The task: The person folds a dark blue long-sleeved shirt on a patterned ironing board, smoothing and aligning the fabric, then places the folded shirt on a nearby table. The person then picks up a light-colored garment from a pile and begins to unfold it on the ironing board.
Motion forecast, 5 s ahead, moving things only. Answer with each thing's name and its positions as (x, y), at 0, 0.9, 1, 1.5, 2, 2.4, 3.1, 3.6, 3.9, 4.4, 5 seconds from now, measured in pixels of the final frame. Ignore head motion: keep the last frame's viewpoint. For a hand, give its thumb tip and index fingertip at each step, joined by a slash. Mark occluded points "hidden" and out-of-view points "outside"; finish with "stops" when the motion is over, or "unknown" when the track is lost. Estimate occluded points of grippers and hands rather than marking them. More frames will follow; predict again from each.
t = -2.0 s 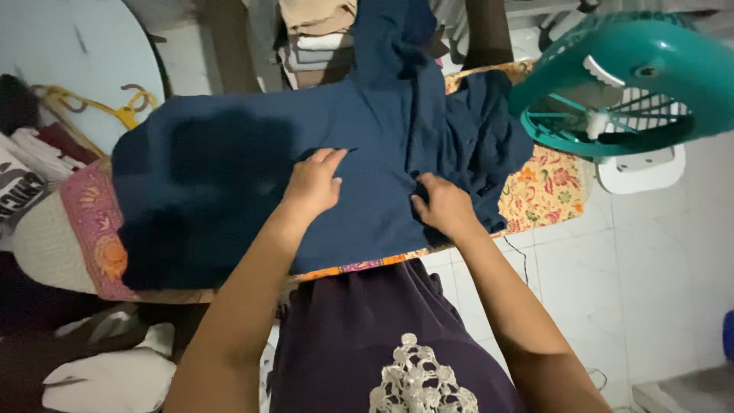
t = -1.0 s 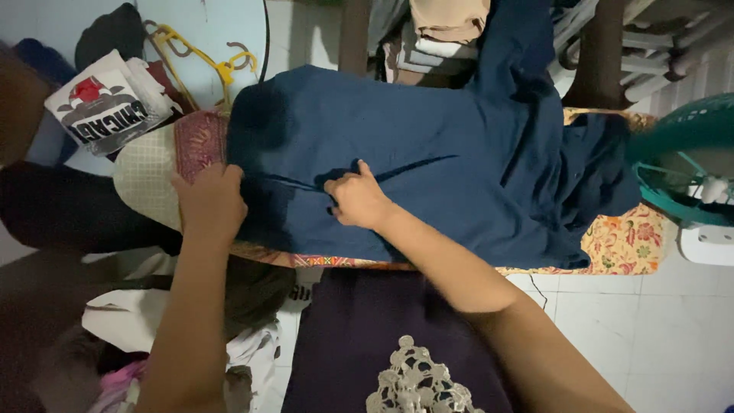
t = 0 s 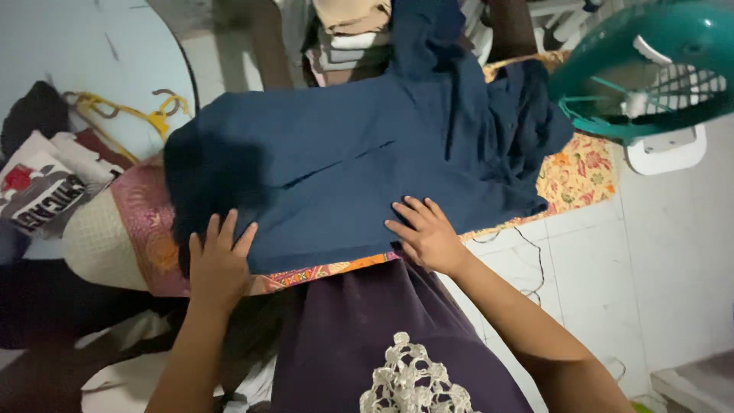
dark blue long-sleeved shirt: (361, 166) (373, 171) (376, 170) (384, 156) (380, 158) (382, 159) (398, 168) (391, 164) (392, 164) (408, 161) (421, 176)
left hand: (258, 257)/(254, 223) (449, 243)/(469, 215) (450, 246)/(470, 217) (441, 207)/(451, 172) (462, 193)/(471, 162) (457, 165)/(452, 147) (508, 179)/(509, 159) (491, 207)/(500, 180) (482, 207)/(490, 181) (489, 203)/(496, 180) (498, 95)/(508, 83)
right hand: (403, 238)/(388, 222) (533, 213)/(537, 209) (534, 219)/(542, 211) (521, 148)/(526, 129) (540, 149)/(539, 143) (526, 173)/(537, 147) (639, 201)/(633, 193) (597, 188)/(604, 181) (690, 185)/(709, 171) (563, 170)/(564, 150) (519, 149)/(515, 128)

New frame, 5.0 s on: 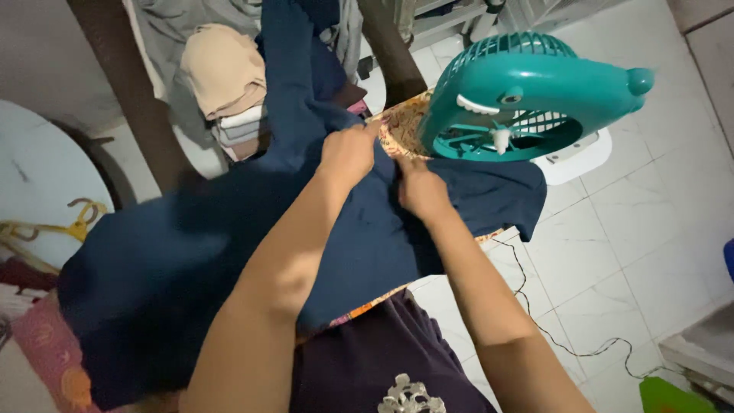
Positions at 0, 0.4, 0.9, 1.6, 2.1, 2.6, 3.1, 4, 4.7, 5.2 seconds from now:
dark blue long-sleeved shirt: (315, 235) (321, 233) (320, 235) (330, 239) (333, 234) (309, 236) (300, 228) (247, 249) (291, 247) (295, 245)
left hand: (366, 142)/(376, 126) (340, 142)/(341, 146) (344, 154)/(356, 131) (358, 130)/(361, 137) (373, 119)/(379, 115) (321, 156)/(332, 139) (113, 232)/(110, 210) (41, 304)/(32, 303) (214, 218)/(214, 218) (297, 192)/(299, 162)
right hand: (407, 185)/(399, 164) (416, 191)/(421, 185) (421, 186)/(422, 171) (401, 185)/(406, 165) (415, 174)/(422, 171) (379, 182)/(377, 163) (248, 173)/(237, 156) (278, 195)/(269, 187) (354, 115)/(363, 102) (383, 132)/(389, 123)

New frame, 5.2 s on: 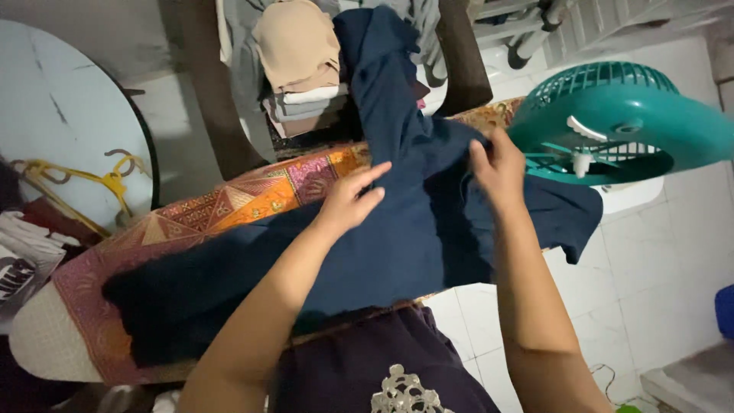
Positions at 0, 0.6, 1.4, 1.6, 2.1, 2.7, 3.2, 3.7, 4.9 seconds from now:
dark blue long-sleeved shirt: (367, 247) (358, 257) (347, 261) (338, 270) (343, 268) (356, 255) (360, 264) (336, 275) (319, 267)
left hand: (382, 196)/(390, 167) (331, 283)/(342, 263) (159, 336)/(162, 302) (180, 309)/(167, 282) (244, 292)/(226, 259) (329, 237)/(328, 212) (320, 248)/(323, 243) outside (175, 273)/(164, 263)
right hand: (471, 148)/(477, 139) (393, 254)/(388, 234) (376, 279)/(376, 263) (334, 283)/(335, 256) (354, 211)/(355, 184) (392, 167)/(392, 135) (449, 226)/(435, 214) (467, 263)/(453, 255) (331, 255)/(322, 236)

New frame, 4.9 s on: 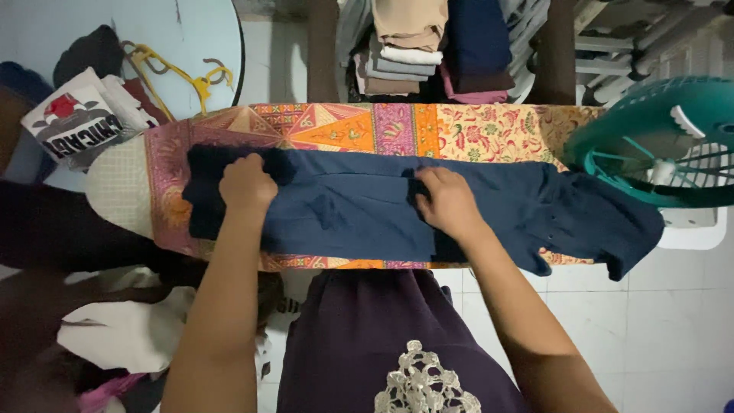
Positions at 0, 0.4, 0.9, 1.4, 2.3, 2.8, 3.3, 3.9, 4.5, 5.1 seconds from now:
dark blue long-sleeved shirt: (401, 209) (403, 208) (402, 207) (404, 211) (416, 206) (425, 210) (409, 210) (408, 217) (409, 213) (376, 201)
left hand: (268, 177)/(259, 166) (211, 186)/(210, 170) (227, 198)/(219, 203) (209, 213)/(205, 193) (383, 251)/(403, 225) (414, 272)/(436, 246) (325, 171)/(323, 151) (404, 202)/(414, 180) (453, 215)/(468, 200) (352, 179)/(336, 160)
right hand: (421, 198)/(419, 177) (417, 183)/(420, 174) (341, 237)/(337, 213) (352, 241)/(353, 233) (501, 206)/(509, 183) (511, 187)/(522, 165) (485, 184)/(494, 157) (594, 232)/(627, 219) (582, 251)/(601, 244) (485, 218)/(481, 196)

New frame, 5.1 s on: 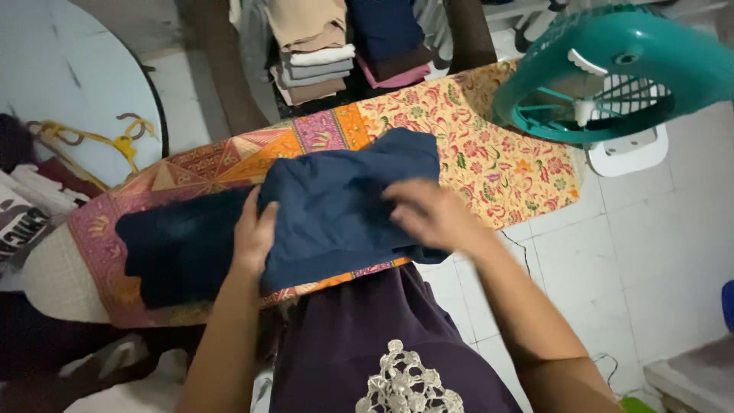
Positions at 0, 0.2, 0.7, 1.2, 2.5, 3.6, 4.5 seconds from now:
left hand: (276, 205)/(259, 189) (294, 185)/(259, 151) (323, 248)/(341, 233) (302, 269)/(329, 251) (396, 239)/(382, 267) (366, 211)/(379, 222) (401, 237)/(403, 235)
right hand: (399, 215)/(390, 194) (429, 159)/(417, 136) (420, 174)/(388, 148) (417, 185)/(406, 187) (434, 272)/(423, 241) (393, 248)/(408, 231) (433, 237)/(435, 230)

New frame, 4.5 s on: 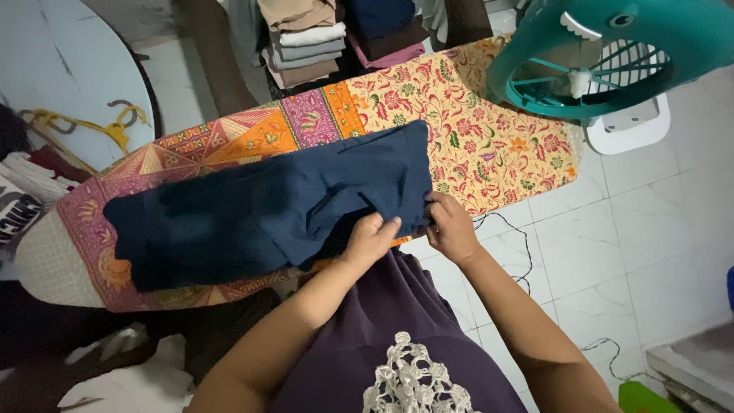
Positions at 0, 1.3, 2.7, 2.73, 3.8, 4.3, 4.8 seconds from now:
dark blue long-sleeved shirt: (278, 209) (271, 218) (278, 220) (278, 220) (278, 220) (270, 224) (270, 227)
left hand: (395, 222)/(398, 221) (196, 262)/(209, 260) (254, 246)/(238, 220) (256, 243)/(238, 216) (401, 255)/(402, 251) (398, 242)/(407, 231) (211, 255)/(175, 240)
right hand: (429, 222)/(430, 214) (368, 224)/(361, 187) (408, 151)/(405, 144) (408, 151)/(407, 140) (426, 200)/(428, 176) (414, 146)/(414, 130) (376, 227)/(367, 187)

